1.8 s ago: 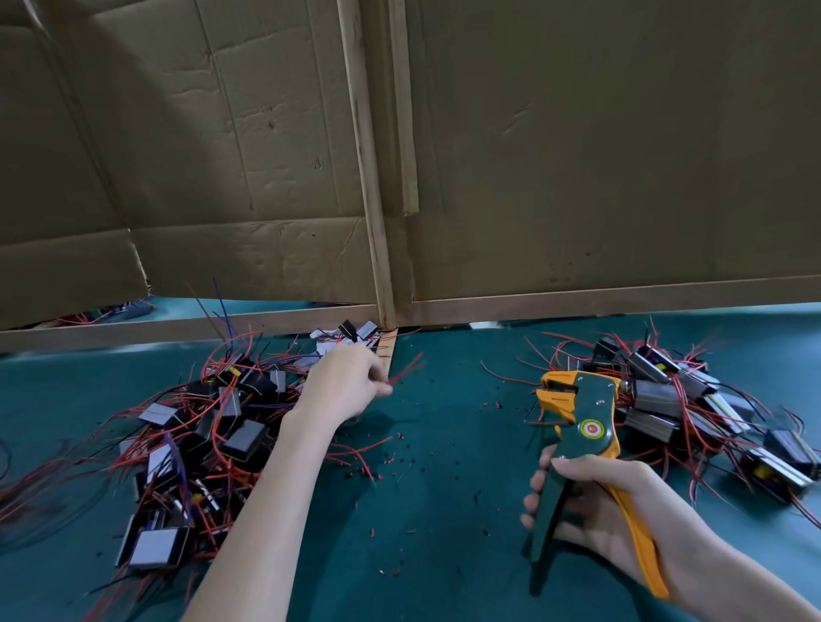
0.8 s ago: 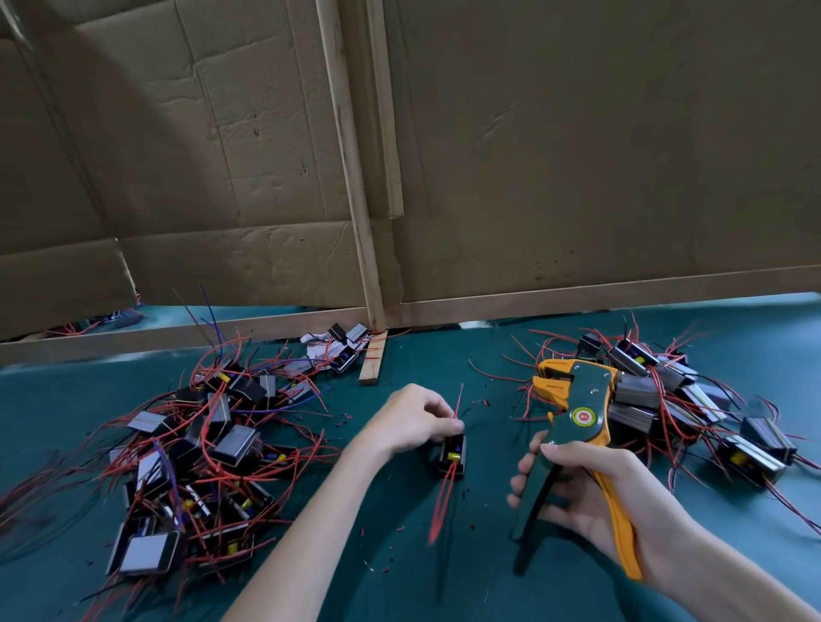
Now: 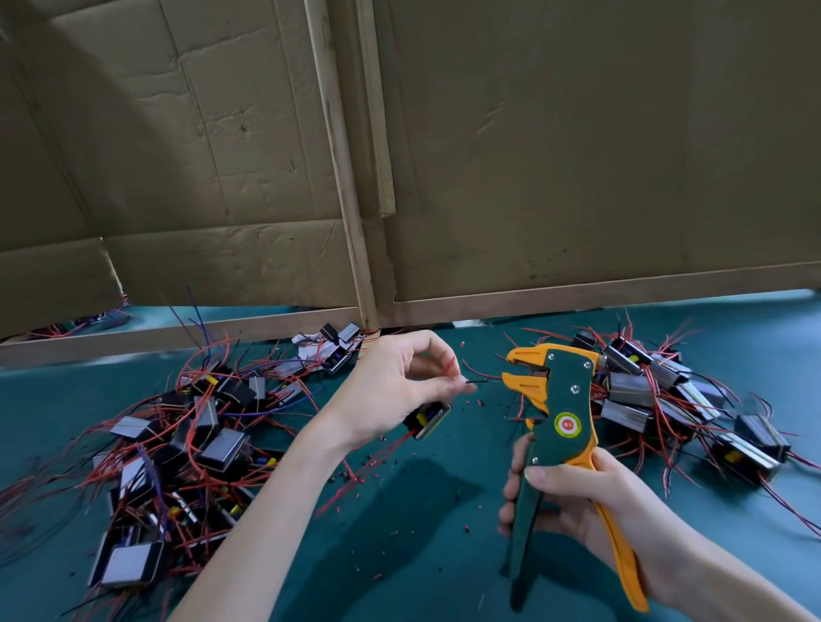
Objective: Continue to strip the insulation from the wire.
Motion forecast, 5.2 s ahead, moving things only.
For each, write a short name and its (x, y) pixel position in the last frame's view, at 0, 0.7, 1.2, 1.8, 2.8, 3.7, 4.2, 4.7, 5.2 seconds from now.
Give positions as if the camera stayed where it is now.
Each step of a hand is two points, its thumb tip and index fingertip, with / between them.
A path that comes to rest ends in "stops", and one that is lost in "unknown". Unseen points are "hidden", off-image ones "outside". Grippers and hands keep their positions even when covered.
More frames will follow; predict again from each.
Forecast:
green and orange wire stripper: (566, 437) (565, 435) (560, 439) (567, 437) (567, 445) (590, 427) stops
small black module with red and black wires: (426, 418) (429, 417) (431, 416) (448, 415) hidden (453, 416) (490, 443) (506, 434) (463, 414)
left hand: (465, 384)/(452, 376) (438, 404)/(453, 408) (458, 381)/(467, 379) (474, 365)/(485, 368) (482, 374)/(488, 391) (447, 357)/(467, 324) (495, 402)/(501, 401) (490, 410)/(495, 414) (474, 370)/(492, 374)
right hand: (524, 491)/(506, 471) (522, 486)/(506, 467) (519, 493)/(505, 477) (528, 497)/(509, 476) (525, 514)/(509, 488) (533, 470)/(522, 457) (529, 479)/(515, 459) (536, 467)/(519, 454) (537, 477)/(519, 457)

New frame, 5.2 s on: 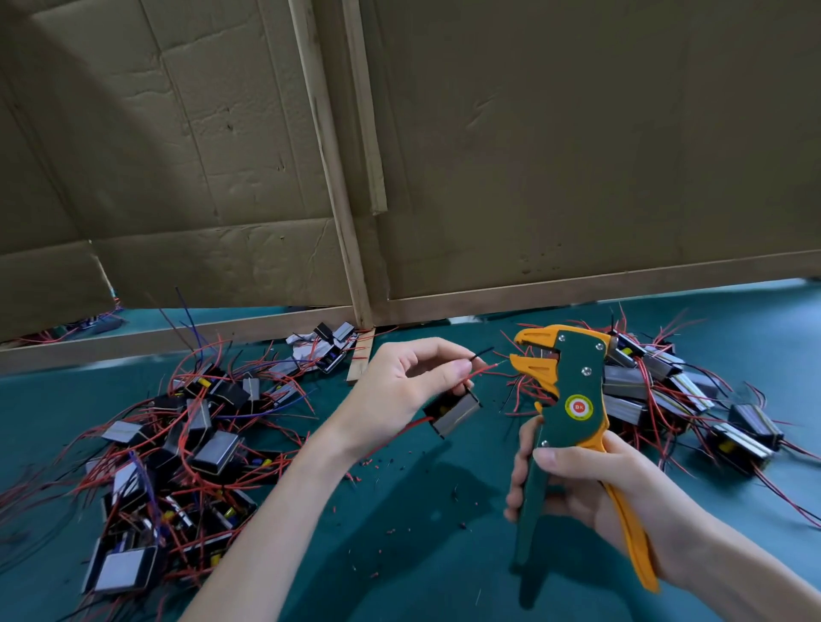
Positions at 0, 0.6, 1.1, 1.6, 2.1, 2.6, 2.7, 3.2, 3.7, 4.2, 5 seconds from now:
green and orange wire stripper: (577, 421) (568, 445) (564, 453) (557, 432) (566, 427) (592, 407) (606, 401) (632, 393) (609, 401) (588, 412) (566, 425)
small black module with red and black wires: (453, 410) (435, 435) (422, 446) (491, 343) (698, 372) stops
small black module with red and black wires: hidden hidden hidden hidden hidden hidden hidden hidden (408, 390) (431, 452) (427, 413)
left hand: (466, 366)/(485, 370) (481, 382)/(490, 393) (465, 396)/(473, 412) (489, 296)/(504, 305) (409, 346)/(433, 331) (295, 387)/(302, 361) (295, 385)/(297, 358) (274, 318)/(296, 302) (392, 387)/(416, 357) (379, 399)/(386, 414) (446, 359)/(440, 354)
right hand: (530, 472)/(513, 453) (515, 499)/(509, 489) (501, 507)/(529, 526) (519, 490)/(499, 471) (529, 472)/(508, 459) (551, 426)/(528, 427) (561, 411)/(534, 415) (571, 407)/(568, 397) (556, 425)/(537, 404) (540, 450)/(517, 423) (522, 482)/(503, 455)

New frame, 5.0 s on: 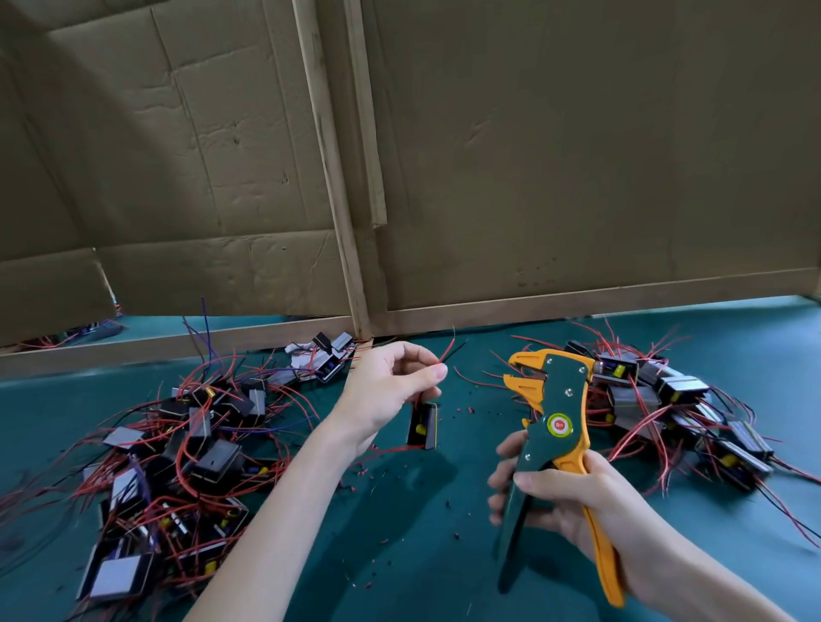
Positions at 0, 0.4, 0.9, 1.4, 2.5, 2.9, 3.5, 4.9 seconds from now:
green and orange wire stripper: (557, 439) (554, 441) (553, 451) (554, 457) (559, 447) (556, 455) (567, 455) (546, 447)
small black module with red and black wires: (422, 425) (408, 435) (414, 436) (407, 440) (418, 429) (418, 441) (405, 448) hidden
left hand: (442, 372)/(436, 367) (444, 375)/(454, 376) (473, 378)/(472, 385) (474, 387)/(470, 397) (465, 378)/(473, 375) (474, 384)/(477, 391) (471, 395)/(472, 405) (348, 425)/(382, 421)
right hand: (513, 494)/(495, 467) (510, 508)/(490, 471) (511, 516)/(487, 488) (504, 516)/(501, 497) (512, 508)/(499, 485) (513, 520)/(503, 501) (498, 511)/(527, 525) (514, 500)/(496, 479)

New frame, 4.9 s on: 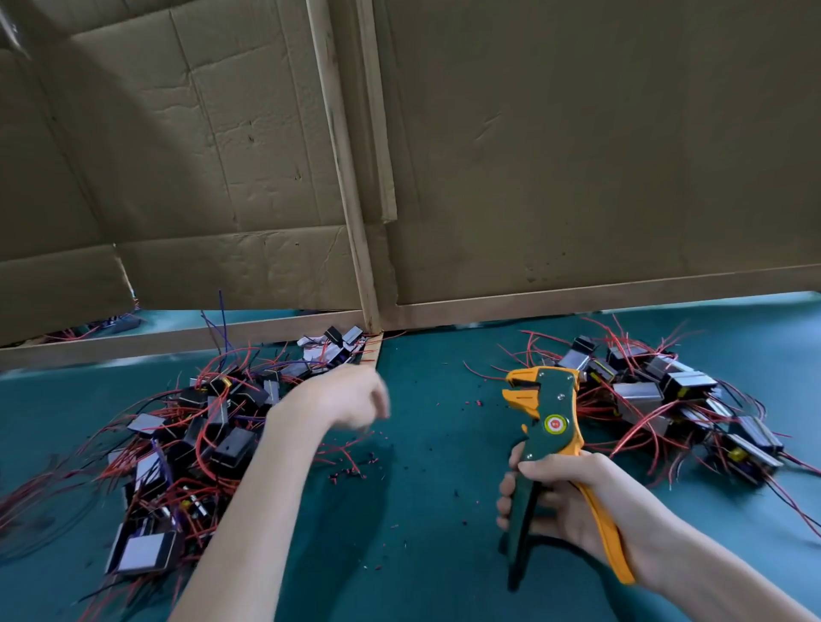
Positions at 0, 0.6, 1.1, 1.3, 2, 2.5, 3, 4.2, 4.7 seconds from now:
green and orange wire stripper: (553, 437) (556, 435) (571, 427) (569, 428) (564, 430) (565, 429) (559, 431) (567, 451) (569, 431)
small black module with red and black wires: hidden (337, 382) (442, 416) (427, 461) hidden hidden (428, 441) (405, 434) (406, 443)
left hand: (359, 415)/(392, 412) (348, 347)/(344, 352) (423, 401)/(433, 393) (393, 445)/(418, 444) (458, 408)/(442, 403) (451, 380)/(454, 386) (455, 379)/(469, 388) (471, 381)/(482, 402) (439, 386)/(439, 379)
right hand: (521, 488)/(503, 469) (523, 487)/(505, 468) (528, 461)/(518, 450) (528, 464)/(516, 453) (524, 466)/(513, 455) (526, 475)/(512, 456) (523, 482)/(510, 464) (518, 507)/(525, 501) (519, 487)/(510, 463)

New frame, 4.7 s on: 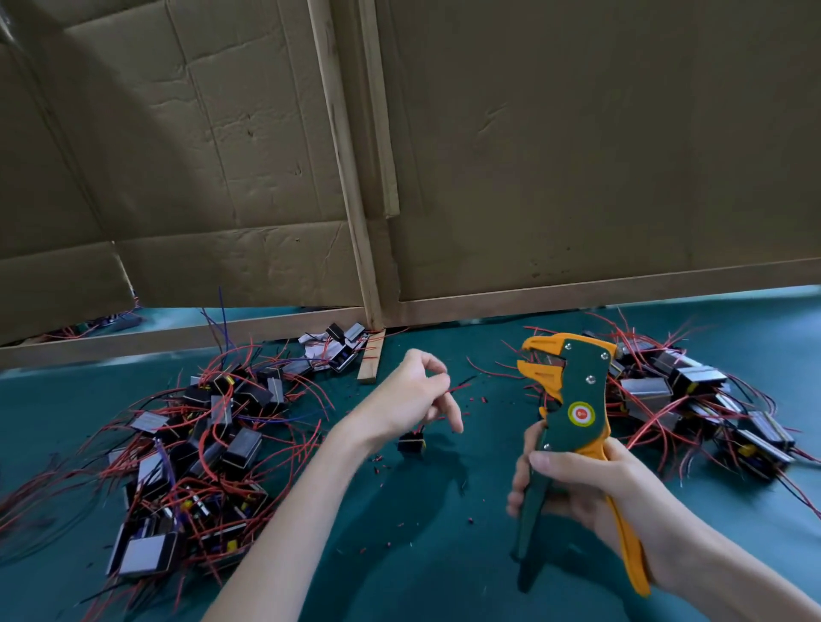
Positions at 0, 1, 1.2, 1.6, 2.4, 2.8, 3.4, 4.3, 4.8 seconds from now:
green and orange wire stripper: (579, 427) (579, 425) (577, 432) (573, 441) (566, 439) (564, 433) (558, 436) stops
small black module with red and black wires: (410, 440) (431, 422) (424, 420) (420, 420) (394, 420) hidden hidden hidden hidden
left hand: (443, 382)/(443, 375) (491, 371)/(493, 371) (488, 371)/(488, 373) (486, 376)/(492, 379) (461, 376)/(467, 383) (520, 277)/(527, 278) (422, 334)/(433, 306) (310, 395)/(330, 371) (296, 308)/(287, 287)
right hand: (528, 485)/(518, 460) (532, 476)/(517, 458) (534, 488)/(517, 467) (522, 493)/(517, 480) (524, 508)/(508, 481) (521, 486)/(508, 467) (523, 493)/(507, 476) stops

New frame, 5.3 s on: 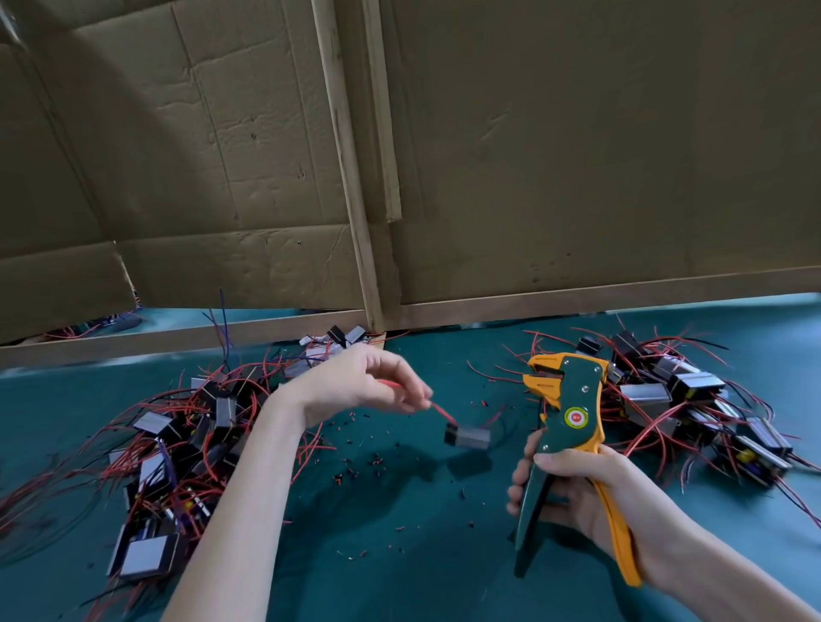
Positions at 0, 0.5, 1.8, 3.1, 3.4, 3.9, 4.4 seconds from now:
green and orange wire stripper: (573, 430) (579, 428) (576, 440) (595, 425) (586, 436) (585, 439) (590, 443)
small black module with red and black wires: (468, 436) (405, 449) (461, 428) (447, 402) (436, 399) (438, 409) (429, 417)
left hand: (403, 406)/(419, 400) (436, 425)/(443, 400) (510, 362)/(506, 373) (486, 352)/(503, 355) (491, 356)/(497, 357) (505, 364)/(508, 373) (492, 376)/(500, 384)
right hand: (533, 480)/(517, 459) (535, 465)/(522, 454) (532, 489)/(517, 471) (537, 466)/(526, 452) (536, 488)/(519, 469) (531, 491)/(526, 477) (527, 487)/(553, 509)

